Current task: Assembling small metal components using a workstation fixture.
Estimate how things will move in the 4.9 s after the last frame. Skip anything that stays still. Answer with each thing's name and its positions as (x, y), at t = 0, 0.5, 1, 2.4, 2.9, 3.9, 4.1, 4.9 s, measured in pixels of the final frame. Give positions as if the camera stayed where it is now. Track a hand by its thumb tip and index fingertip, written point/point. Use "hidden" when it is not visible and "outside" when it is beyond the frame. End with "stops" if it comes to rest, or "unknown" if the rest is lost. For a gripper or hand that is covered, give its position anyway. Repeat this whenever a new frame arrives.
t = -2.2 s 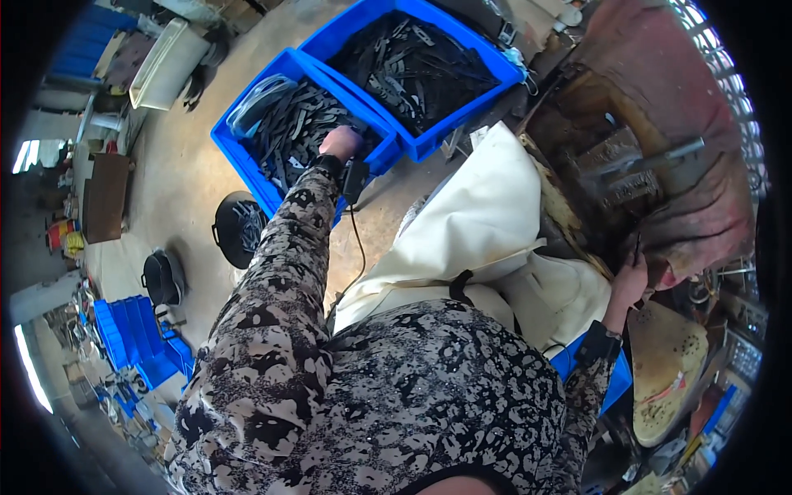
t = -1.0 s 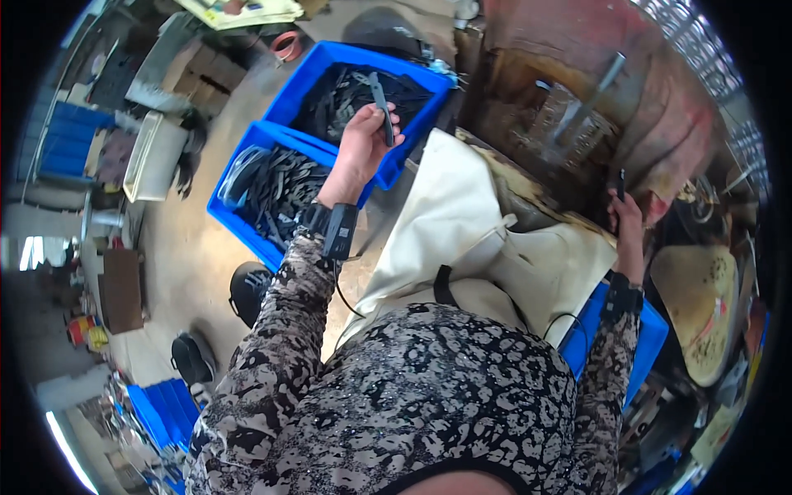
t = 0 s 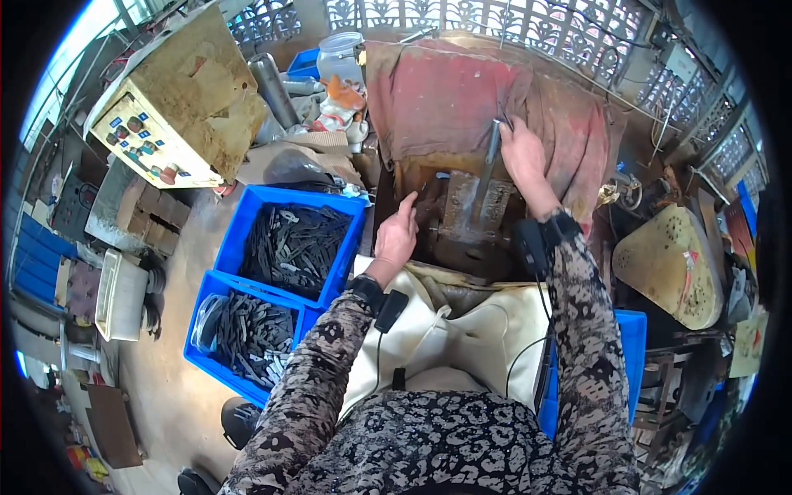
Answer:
metal clamp fixture with lever handle: (479, 202) (473, 206) (477, 206) (475, 207) (476, 207) (482, 242) (482, 250) (478, 251)
small bunch of dark metal strips: (505, 119) (483, 111) (484, 111) (482, 111) (481, 110) (484, 292) (471, 317) (516, 257)
flat dark metal strip: (416, 198) (411, 199) (407, 196) (412, 205) (416, 206) (434, 189) (439, 222) (451, 208)
left hand: (415, 217)/(416, 195) (405, 225)/(416, 208) (411, 230)/(414, 205) (402, 241)/(415, 213) (403, 241)/(417, 217) (422, 219)/(432, 210) (429, 227)/(433, 224) (433, 229)/(426, 230)
right hand: (503, 125)/(512, 122) (483, 120)/(496, 125) (486, 121)/(498, 125) (482, 121)/(495, 125) (482, 121)/(495, 124) (476, 289)/(483, 277) (471, 319)/(476, 304) (507, 253)/(504, 248)

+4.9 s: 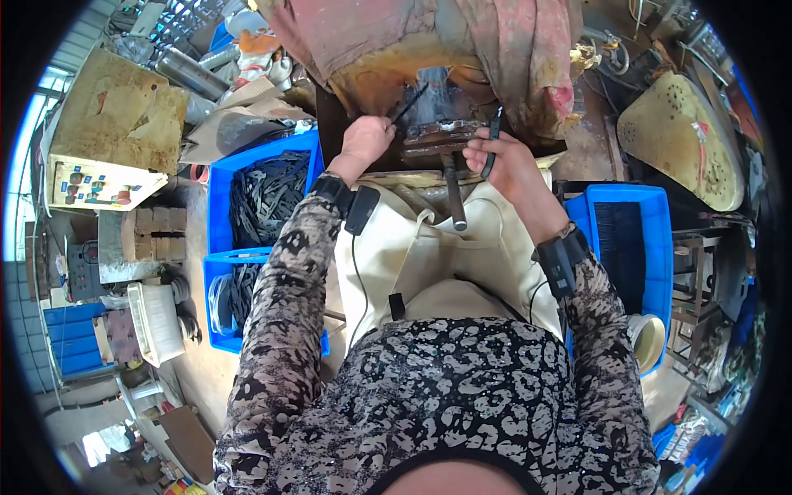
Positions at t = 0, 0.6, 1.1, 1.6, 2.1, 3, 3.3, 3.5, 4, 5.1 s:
metal clamp fixture with lever handle: (445, 145) (445, 145) (444, 138) (439, 135) (438, 121) (439, 92) stops
small bunch of dark metal strips: (493, 140) (488, 124) (456, 216) (452, 218) (466, 81) (461, 45) (495, 104) (498, 107) (484, 113) (486, 117)
flat dark metal strip: (408, 104) (415, 108) (424, 121) (427, 123) hidden hidden hidden hidden hidden hidden
flat dark metal strip: hidden hidden hidden hidden hidden hidden hidden (294, 163) (396, 115) (394, 116)
left hand: (395, 132)/(389, 135) (409, 143)/(414, 117) (398, 130)/(412, 121) (397, 134)/(415, 125) (299, 173)/(299, 161) (307, 169)/(304, 161) (301, 176)/(303, 172) (303, 176)/(302, 168) (387, 130)/(400, 119) (393, 138)/(398, 134)
right hand: (480, 138)/(476, 132) (475, 131)/(470, 128) (448, 234)/(451, 205) (455, 226)/(451, 206) (450, 86)/(457, 72) (466, 62)/(465, 57) (494, 115)/(486, 109) (498, 117)/(491, 109) (489, 126)/(488, 124) (488, 123)/(494, 123)

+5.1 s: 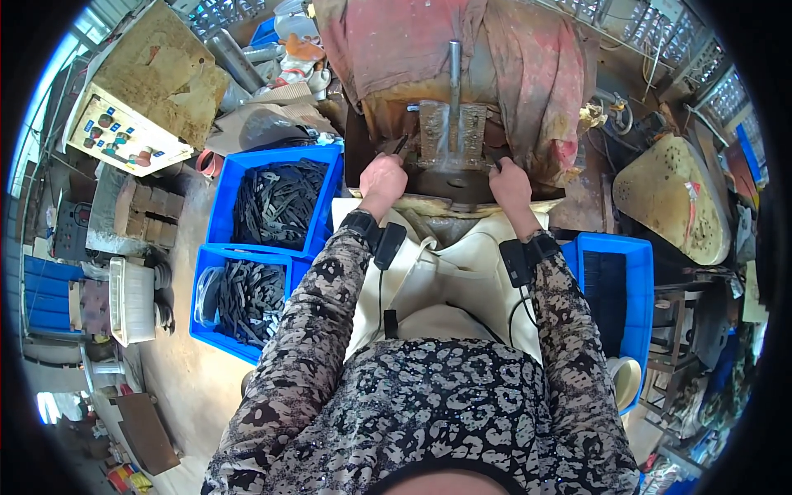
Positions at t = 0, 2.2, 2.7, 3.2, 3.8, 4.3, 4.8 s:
small bunch of dark metal strips: (494, 162) (489, 163) (491, 159) (494, 155) (453, 32) stops

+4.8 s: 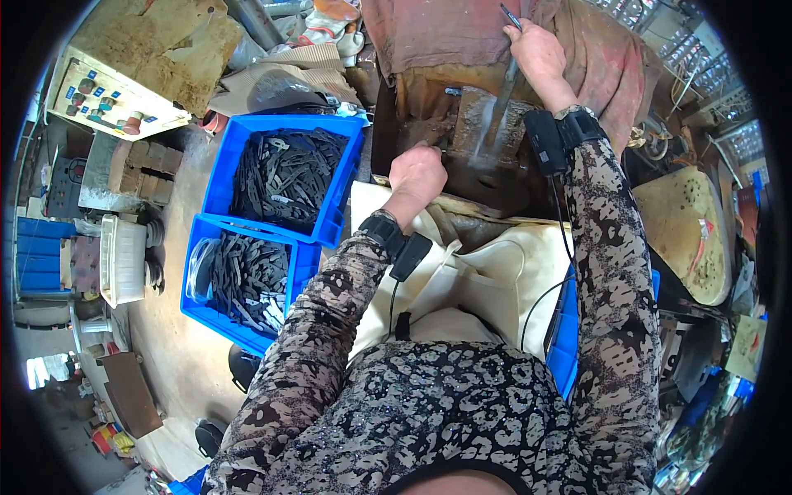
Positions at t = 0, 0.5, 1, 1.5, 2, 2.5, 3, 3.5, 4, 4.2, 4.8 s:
metal clamp fixture with lever handle: (490, 125) (490, 124) (491, 127) (492, 131) (493, 135) (502, 182) stops
small bunch of dark metal strips: (510, 17) (510, 17) (511, 23) (512, 30) (512, 37) (486, 257) (506, 233) (520, 187) (510, 184) (499, 193) (485, 182)
flat dark metal strip: hidden hidden hidden hidden hidden hidden hidden (487, 164) (517, 195) hidden hidden
flat dark metal strip: hidden hidden hidden hidden hidden hidden (467, 144) (465, 147) (463, 152) (488, 156) (459, 139)

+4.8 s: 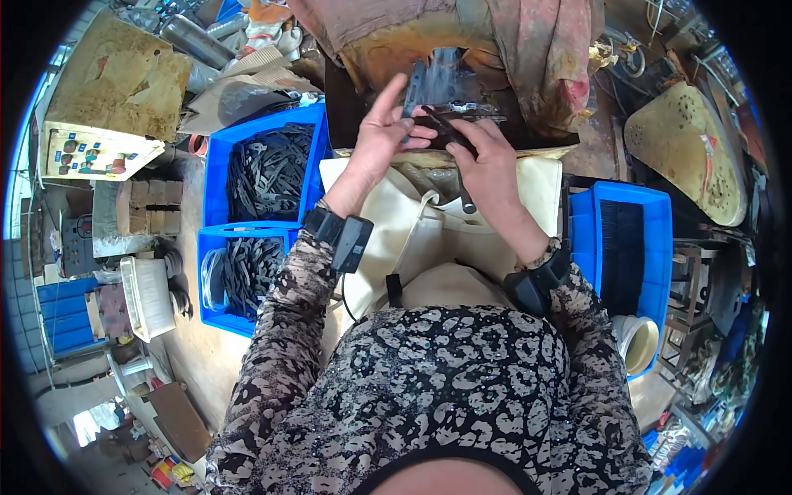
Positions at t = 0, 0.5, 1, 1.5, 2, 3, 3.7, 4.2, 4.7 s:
metal clamp fixture with lever handle: (464, 118) (455, 118) (461, 117) (438, 107) (432, 81) (445, 81) stops
small bunch of dark metal strips: (445, 129) (470, 189) (470, 222) (479, 173) outside (528, 113) stops
flat dark metal strip: (412, 94) (418, 88) (445, 106) hidden hidden hidden hidden hidden hidden
left hand: (411, 120)/(419, 94) (396, 104)/(412, 90) (416, 113)/(438, 104) (388, 112)/(402, 100) (385, 126)/(387, 123) (365, 109)/(365, 94) (292, 144)/(282, 153) (278, 181)/(277, 177) (272, 190)/(274, 188)
right hand: (454, 145)/(455, 124) (456, 206)/(462, 187) (459, 230)/(459, 202) (463, 177)/(463, 150) outside (521, 115)/(526, 105) (524, 122)/(531, 108) (523, 119)/(530, 114) (519, 114)/(525, 106)

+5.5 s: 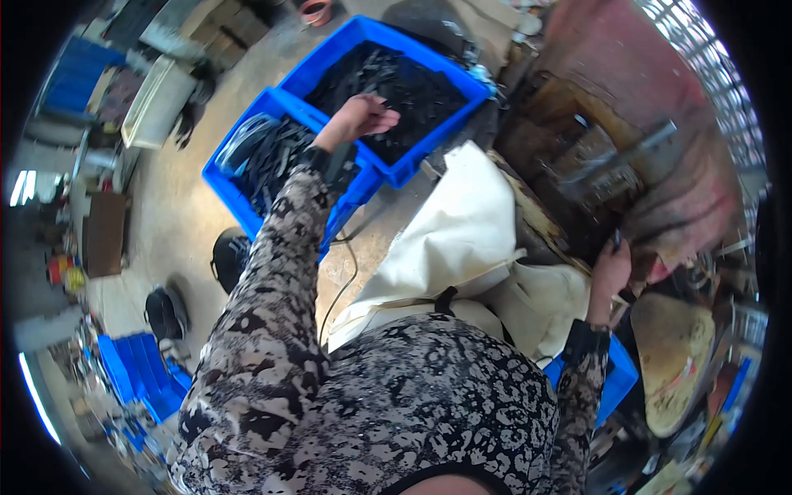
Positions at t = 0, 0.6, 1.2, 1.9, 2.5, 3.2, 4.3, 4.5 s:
small bunch of dark metal strips: (615, 243) (607, 228) (605, 223) (662, 161) (659, 109) (661, 109) (659, 109) hidden
flat dark metal strip: (376, 101) (538, 115) (545, 141) (548, 144) stops
left hand: (380, 108)/(383, 102) (515, 139)/(534, 128) (523, 150)/(530, 151) (530, 158)/(530, 157) (534, 166)/(536, 163) stops
right hand: (610, 236)/(615, 236) (596, 237)/(594, 230) (597, 232)/(598, 227) (650, 161)/(651, 166) (650, 110)/(657, 117) stops

